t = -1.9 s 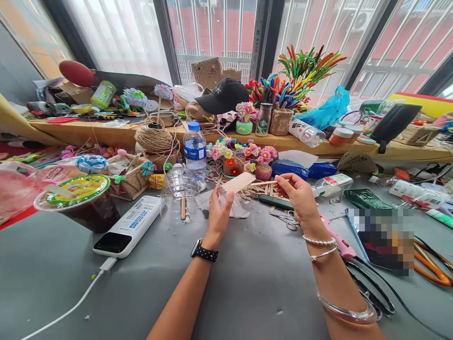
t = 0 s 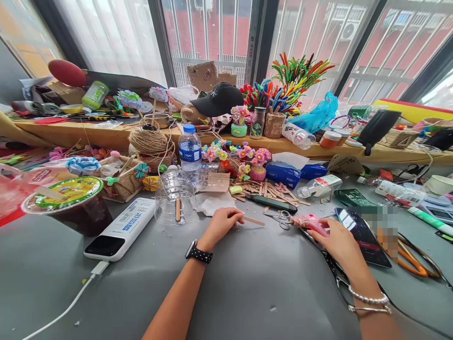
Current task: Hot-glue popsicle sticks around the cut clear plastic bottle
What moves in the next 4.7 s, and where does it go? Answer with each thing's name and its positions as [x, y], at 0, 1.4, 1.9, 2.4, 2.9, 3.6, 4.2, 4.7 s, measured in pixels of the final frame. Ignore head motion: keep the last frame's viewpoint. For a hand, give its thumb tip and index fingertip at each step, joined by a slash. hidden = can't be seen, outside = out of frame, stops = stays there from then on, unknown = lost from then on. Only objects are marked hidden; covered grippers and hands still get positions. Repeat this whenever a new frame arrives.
pink hot glue gun: [312, 224] [316, 214] [313, 209] [290, 212] [282, 208] [280, 211] stops
left hand: [244, 213]/[246, 218] [246, 221]/[246, 224] [244, 226]/[245, 224] stops
right hand: [309, 229]/[318, 223] [315, 220]/[323, 222] [309, 219]/[316, 222] [289, 222]/[299, 223] [283, 217]/[290, 215] [282, 220]/[287, 217] stops

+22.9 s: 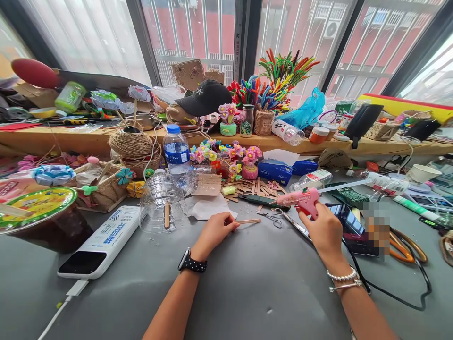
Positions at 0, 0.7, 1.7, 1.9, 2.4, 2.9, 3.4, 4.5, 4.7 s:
pink hot glue gun: [303, 199] [273, 205] [268, 209] [268, 208] [269, 209] [270, 209] [270, 210] [276, 208] [279, 205]
right hand: [299, 209]/[308, 211] [274, 215]/[281, 212] [275, 218]/[275, 210] [275, 218]/[275, 211] [276, 218]/[276, 209] [277, 218]/[277, 210] [278, 217]/[278, 210] [281, 216]/[285, 208] [281, 215]/[288, 208]

